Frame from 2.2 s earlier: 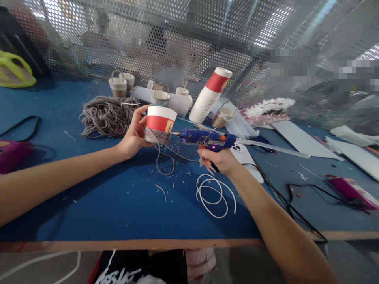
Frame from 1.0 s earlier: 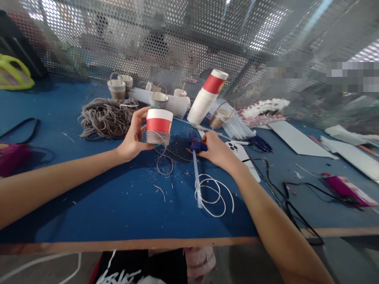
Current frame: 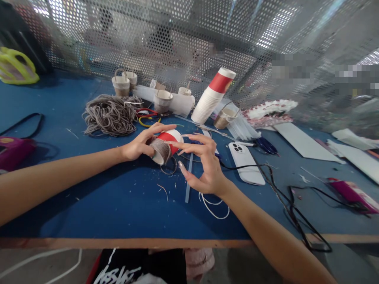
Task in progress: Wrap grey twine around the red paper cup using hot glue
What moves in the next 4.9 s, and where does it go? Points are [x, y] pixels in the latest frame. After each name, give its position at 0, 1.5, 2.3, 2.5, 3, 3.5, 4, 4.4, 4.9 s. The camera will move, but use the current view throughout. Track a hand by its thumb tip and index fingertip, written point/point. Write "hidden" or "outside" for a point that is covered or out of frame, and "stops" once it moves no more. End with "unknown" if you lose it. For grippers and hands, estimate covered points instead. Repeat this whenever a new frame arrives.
red and white paper cup wrapped with twine: [166, 146] [164, 145] [164, 144] [164, 144] [164, 140] [167, 137] [172, 135] stops
left hand: [152, 154]/[176, 127] [146, 149]/[174, 130] [143, 147]/[174, 128] [143, 147]/[174, 128] [144, 145]/[170, 121] [153, 146]/[169, 118] [165, 156]/[164, 118] [166, 158]/[161, 121] [166, 159]/[160, 121]
right hand: [184, 168]/[179, 151] [189, 168]/[179, 162] [188, 171]/[183, 169] [189, 171]/[183, 168] [191, 167]/[179, 164] [187, 170]/[191, 168] [184, 156]/[197, 143] [188, 154]/[195, 145] [186, 159]/[195, 144]

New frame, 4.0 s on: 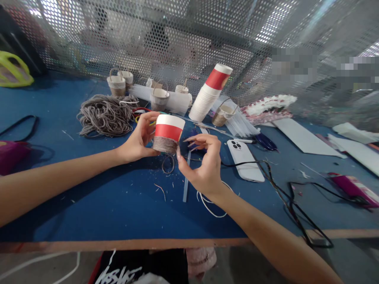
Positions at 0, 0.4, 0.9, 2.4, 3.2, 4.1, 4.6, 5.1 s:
red and white paper cup wrapped with twine: [168, 134] [168, 135] [169, 135] [169, 136] [169, 139] [162, 140] [160, 139] [161, 137]
left hand: [161, 155]/[160, 117] [163, 157]/[156, 119] [163, 158]/[156, 120] [162, 159]/[160, 123] [152, 153]/[166, 125] [143, 144]/[168, 128] [143, 140]/[167, 126] [146, 138]/[166, 129]
right hand: [181, 155]/[193, 141] [185, 152]/[190, 143] [182, 158]/[191, 142] [185, 147]/[196, 162] [206, 158]/[209, 142] [181, 180]/[183, 167] [178, 182]/[179, 177] [177, 178]/[181, 172]

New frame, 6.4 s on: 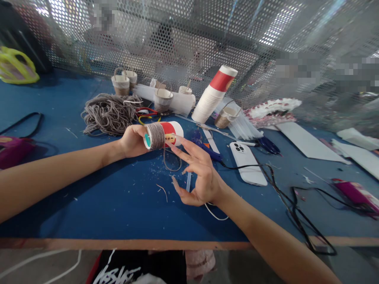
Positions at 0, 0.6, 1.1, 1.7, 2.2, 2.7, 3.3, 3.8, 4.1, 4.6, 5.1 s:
red and white paper cup wrapped with twine: [163, 135] [164, 138] [164, 138] [165, 140] [165, 139] [164, 132] [167, 142] [166, 139] [165, 136] [164, 129] [172, 140]
left hand: [146, 134]/[167, 129] [144, 140]/[171, 126] [146, 143]/[169, 122] [149, 147]/[170, 124] [149, 148]/[169, 122] [149, 141]/[167, 117] [154, 154]/[171, 124] [151, 148]/[169, 120] [148, 144]/[167, 117] [149, 139]/[165, 109] [162, 161]/[174, 123]
right hand: [176, 180]/[179, 177] [177, 178]/[182, 172] [178, 181]/[183, 173] [187, 176]/[196, 165] [181, 180]/[189, 167] [186, 177]/[188, 169] [180, 180]/[187, 165] [182, 179]/[188, 164] [183, 179]/[190, 164] [189, 168]/[196, 161] [172, 167]/[196, 131]

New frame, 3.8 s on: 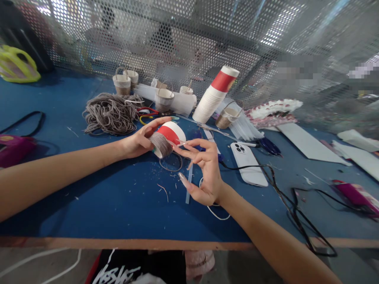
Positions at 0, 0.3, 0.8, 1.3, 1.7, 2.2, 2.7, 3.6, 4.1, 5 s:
red and white paper cup wrapped with twine: [168, 139] [167, 136] [165, 129] [174, 140] [176, 143] [172, 138] [170, 134] [165, 146] stops
strand of grey twine: [171, 162] [171, 162] [174, 160] [179, 162] [180, 164] [178, 162] [172, 159] [171, 162] stops
left hand: [152, 147]/[170, 120] [150, 144]/[169, 117] [150, 139]/[166, 109] [164, 161]/[175, 123] [170, 163]/[176, 119] [171, 156]/[168, 116] [172, 152]/[160, 116] [149, 154]/[177, 126] [145, 151]/[175, 131] [143, 148]/[175, 129]
right hand: [183, 179]/[189, 164] [185, 179]/[192, 164] [191, 168]/[198, 161] [174, 167]/[198, 132] [177, 165]/[194, 129] [199, 152]/[205, 125] [204, 156]/[203, 146] [187, 171]/[180, 161] [186, 175]/[176, 169] [187, 178]/[178, 169]

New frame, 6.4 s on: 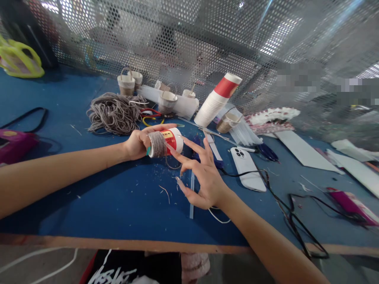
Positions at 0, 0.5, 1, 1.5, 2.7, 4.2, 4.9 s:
red and white paper cup wrapped with twine: [165, 143] [164, 141] [164, 144] [164, 141] [167, 135] [169, 131] [166, 127]
strand of grey twine: [174, 162] [174, 161] [172, 162] [172, 161] [177, 158] [165, 162] [170, 165]
left hand: [145, 144]/[176, 126] [147, 142]/[175, 123] [146, 147]/[177, 126] [147, 143]/[174, 124] [156, 142]/[171, 117] [175, 149]/[161, 117] [170, 144]/[158, 112]
right hand: [182, 183]/[181, 178] [185, 182]/[187, 184] [181, 181]/[180, 174] [180, 180]/[176, 174] [187, 168]/[193, 162] [168, 197]/[165, 180] [201, 162]/[202, 152]

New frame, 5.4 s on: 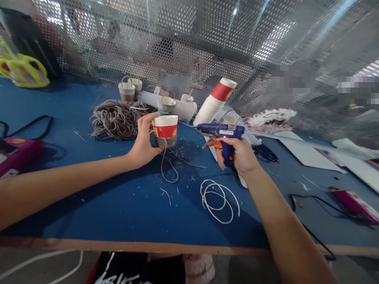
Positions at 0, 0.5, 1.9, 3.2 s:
blue hot glue gun: [224, 133] [212, 148] [211, 148] [215, 146]
right hand: [218, 138]/[213, 144] [196, 154]/[202, 161] [197, 155]/[204, 160] [202, 154]/[208, 159]

